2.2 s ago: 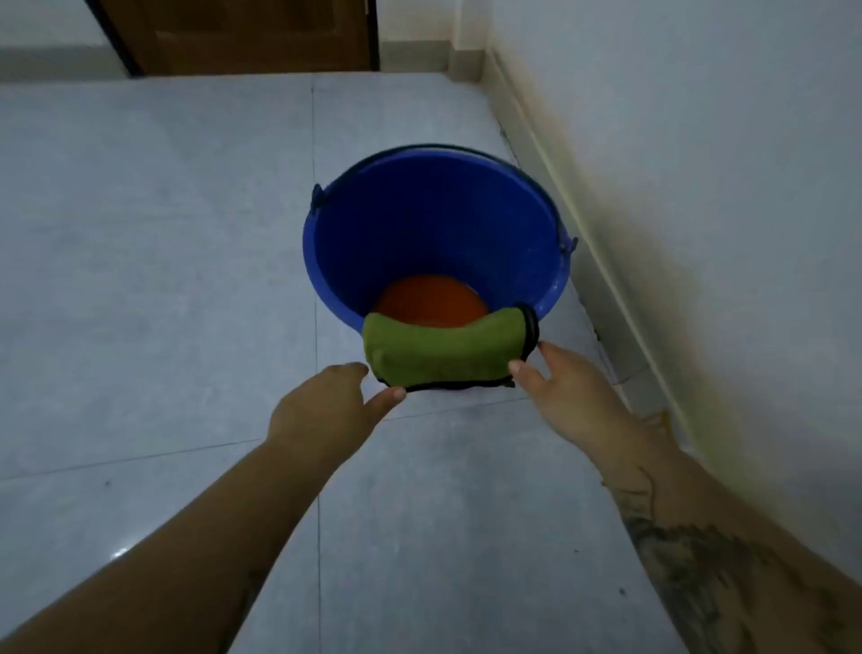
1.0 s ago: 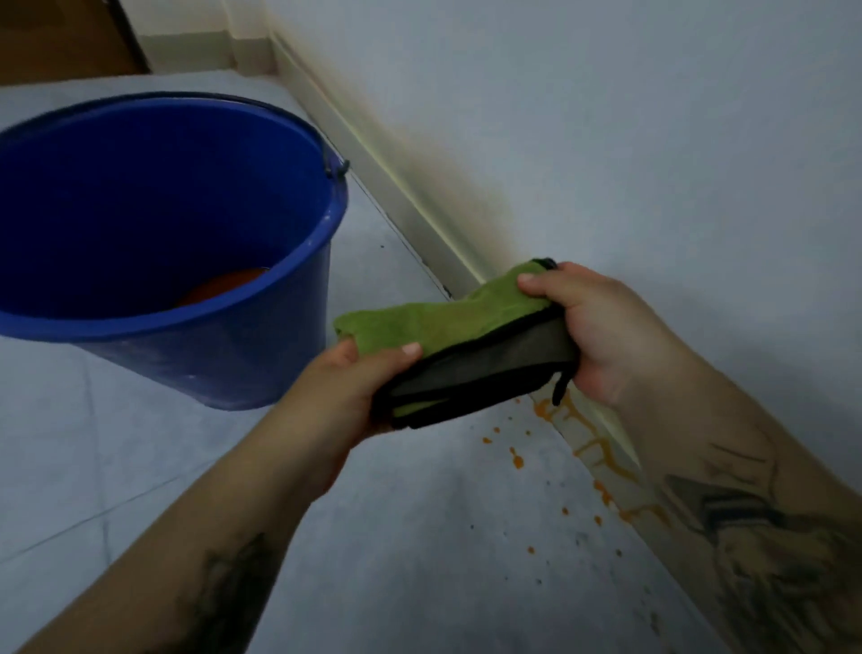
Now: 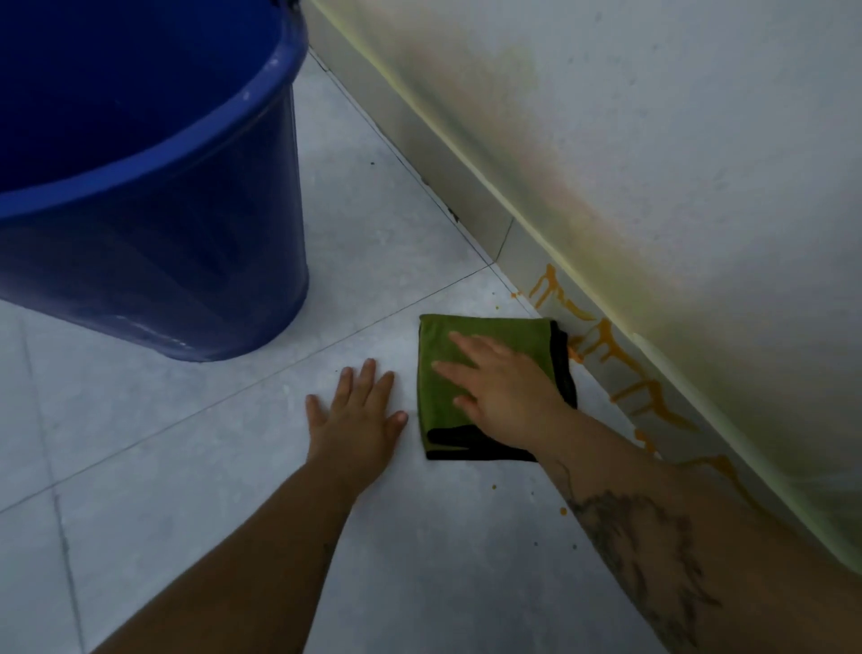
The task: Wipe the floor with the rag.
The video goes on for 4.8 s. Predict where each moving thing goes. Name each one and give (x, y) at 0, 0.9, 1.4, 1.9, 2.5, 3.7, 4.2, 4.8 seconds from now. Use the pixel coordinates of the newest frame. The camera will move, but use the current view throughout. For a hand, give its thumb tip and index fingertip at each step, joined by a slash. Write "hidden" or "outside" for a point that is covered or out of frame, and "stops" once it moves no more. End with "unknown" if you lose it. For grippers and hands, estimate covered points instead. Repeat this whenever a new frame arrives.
green rag with black trim: (493, 387) (504, 353) (481, 353) (525, 451) (555, 485) (638, 561) (663, 635) (692, 623)
left hand: (404, 408)/(387, 364) (401, 412)/(385, 366) (398, 415)/(385, 371) (447, 486)/(422, 436) (460, 503)/(439, 449) (459, 505)/(433, 453) (468, 508)/(442, 453) (515, 545)/(497, 481)
right hand: (453, 399)/(434, 356) (452, 340)/(470, 304) (425, 355)/(433, 313) (459, 434)/(485, 389) (489, 470)/(508, 422) (576, 551)/(598, 499) (603, 550)/(652, 530) (695, 608)/(723, 577)

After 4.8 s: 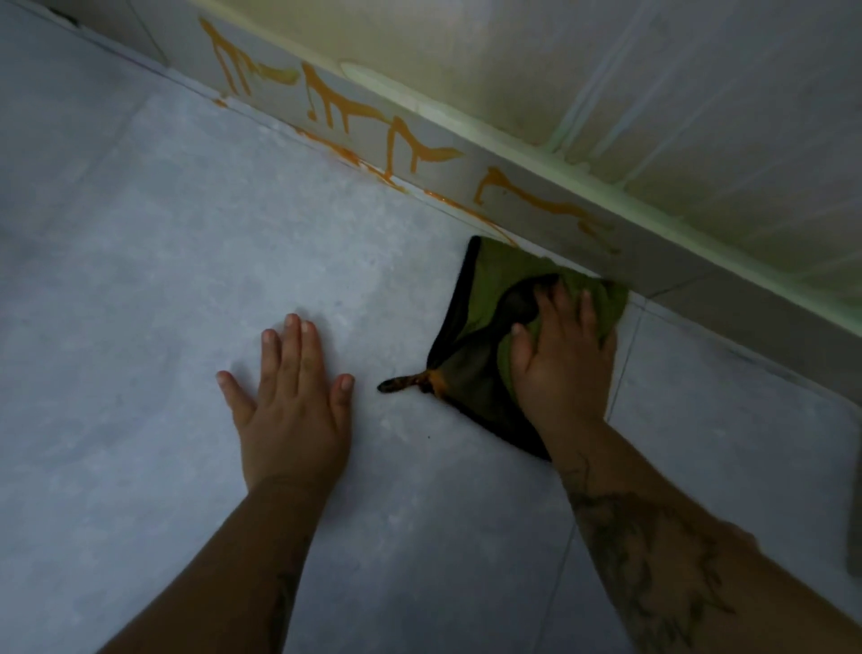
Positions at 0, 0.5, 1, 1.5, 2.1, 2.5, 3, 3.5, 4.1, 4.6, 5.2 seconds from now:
green rag with black trim: (523, 337) (528, 348) (525, 335) (511, 462) (493, 493) (556, 378) (429, 275) (272, 283) (213, 260) (187, 380) (136, 318)
left hand: (340, 373)/(299, 326) (342, 374)/(300, 323) (344, 371)/(300, 323) (343, 375)/(303, 328) (340, 373)/(300, 324) (196, 371)/(161, 332) (160, 383)/(132, 348) (177, 382)/(130, 343) (170, 382)/(115, 342) (19, 400)/outside (80, 376)/(7, 356)
right hand: (520, 324)/(539, 284) (488, 336)/(521, 282) (471, 322)/(503, 283) (465, 447)/(493, 416) (433, 504)/(466, 454) (506, 392)/(522, 348) (381, 302)/(394, 256) (240, 346)/(227, 294) (187, 325)/(165, 271) (140, 479)/(111, 418) (93, 394)/(59, 341)

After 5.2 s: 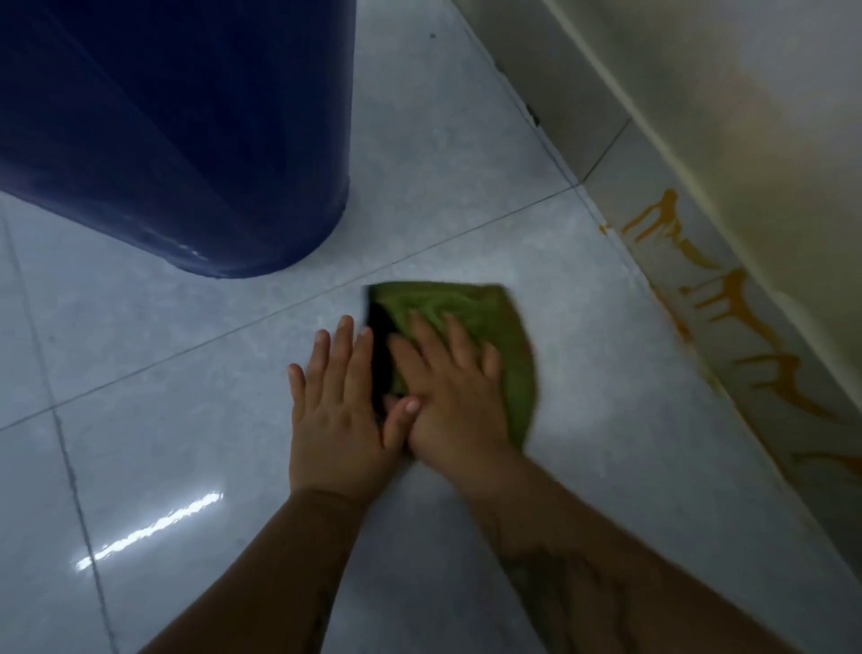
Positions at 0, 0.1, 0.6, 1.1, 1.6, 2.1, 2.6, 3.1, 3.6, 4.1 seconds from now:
green rag with black trim: (453, 356) (450, 296) (543, 411) (652, 229) (645, 215) (671, 230) (705, 304) (719, 341) (680, 320) (762, 421)
left hand: (413, 388)/(364, 328) (412, 389)/(360, 327) (465, 355)/(429, 295) (512, 315)/(460, 253) (522, 320)/(470, 257) (522, 319)/(469, 255) (522, 318)/(470, 257) (522, 322)/(474, 263) (650, 470)/(604, 391) (646, 539)/(606, 449)
right hand: (387, 391)/(392, 334) (398, 327)/(395, 280) (471, 426)/(477, 385) (585, 250)/(585, 215) (617, 259)/(613, 232) (597, 269)/(613, 253) (619, 327)/(630, 307) (636, 361)/(647, 341) (602, 332)/(617, 298) (681, 434)/(677, 392)

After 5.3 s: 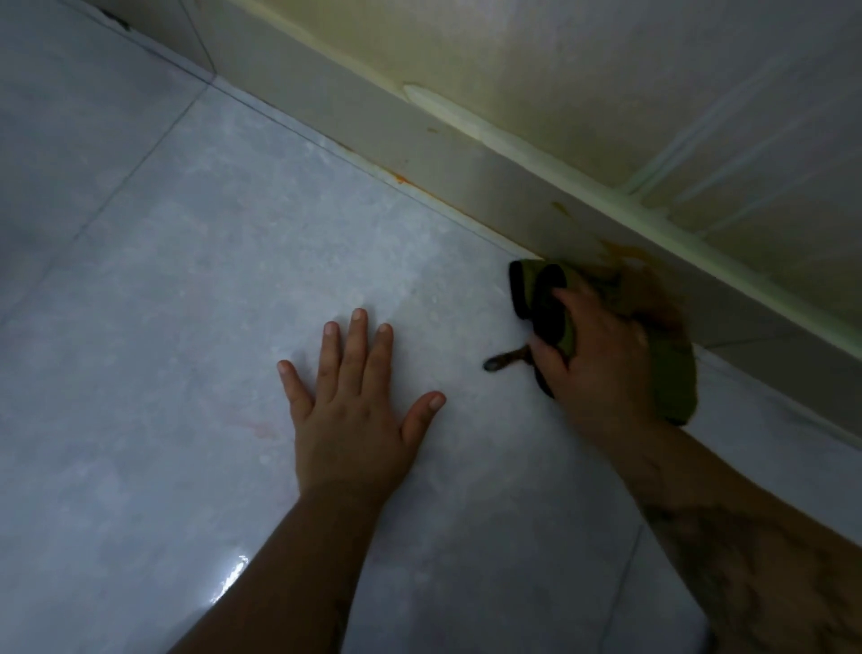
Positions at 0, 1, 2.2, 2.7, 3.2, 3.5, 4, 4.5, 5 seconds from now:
green rag with black trim: (609, 334) (615, 311) (557, 281) (526, 225) (544, 237) (585, 261) (492, 213) (628, 481) (637, 462)
right hand: (532, 333)/(553, 293) (622, 348)/(691, 328) (607, 281)/(648, 290) (500, 266)/(460, 226) (546, 276)/(514, 243) (570, 295)/(546, 271) (486, 256)/(476, 248) (582, 515)/(577, 476) (565, 480)/(597, 428)

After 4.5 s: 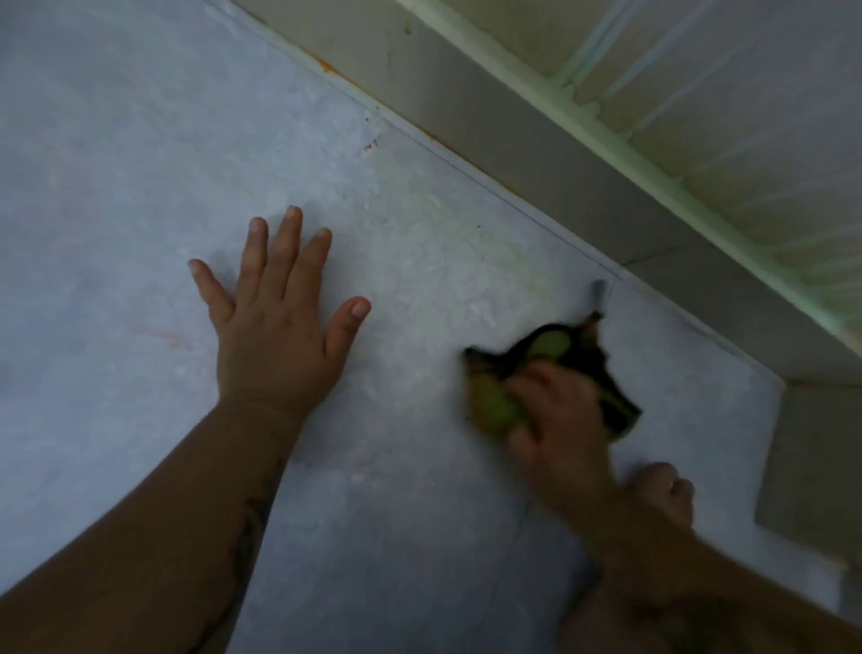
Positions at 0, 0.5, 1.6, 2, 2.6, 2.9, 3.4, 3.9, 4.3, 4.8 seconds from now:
green rag with black trim: (550, 383) (558, 365) (410, 153) (466, 192) (590, 283) (526, 240) outside (281, 82) outside outside
left hand: (360, 288)/(317, 233) (359, 292)/(319, 236) (200, 197)/(153, 148) (217, 199)/(160, 143) (240, 220)/(181, 163) (218, 202)/(152, 148) (148, 162)/(54, 126) (153, 158)/(53, 120) (153, 157)/(47, 110) (211, 191)/(161, 154)
right hand: (508, 415)/(505, 383) (494, 384)/(524, 337) (356, 184)/(359, 130) (405, 193)/(429, 162) (533, 286)/(571, 252) (455, 233)/(491, 199) (75, 37)/outside (243, 129)/(226, 69) outside (264, 70)/(208, 0)

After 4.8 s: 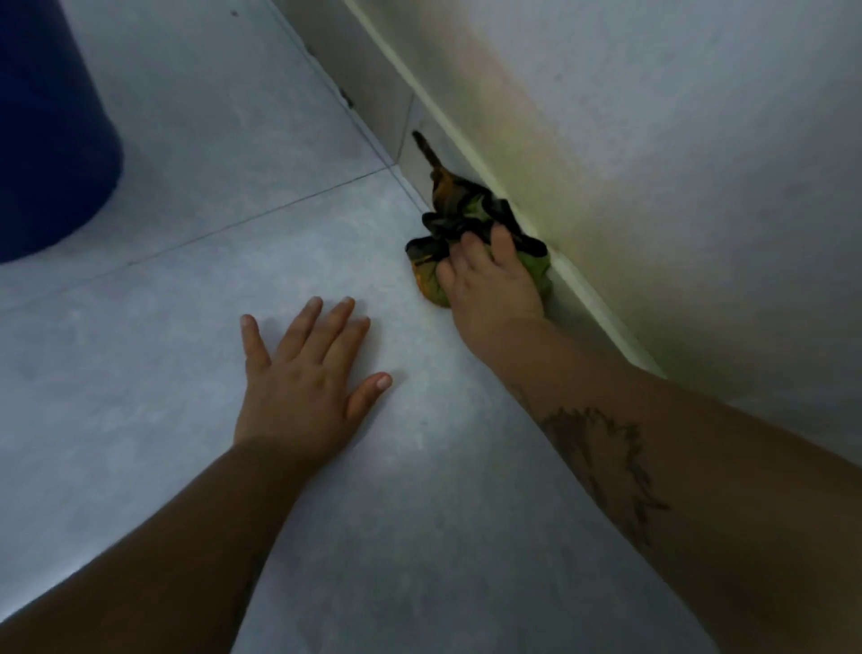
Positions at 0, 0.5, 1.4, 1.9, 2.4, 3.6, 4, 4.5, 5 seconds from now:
green rag with black trim: (477, 247) (654, 490) (591, 501) outside (492, 471) (481, 378) (490, 544) (308, 437) (384, 229)
left hand: (384, 370)/(359, 321) (484, 496)/(463, 423) (320, 359)/(313, 303) unknown
right hand: (457, 294)/(443, 244) (641, 523)/(625, 487) (549, 457)/(628, 475) (662, 648)/(714, 641) (443, 488)/(469, 437) (416, 380)/(459, 352) (460, 587)/(459, 533) (249, 518)/(248, 454) (337, 244)/(360, 210)

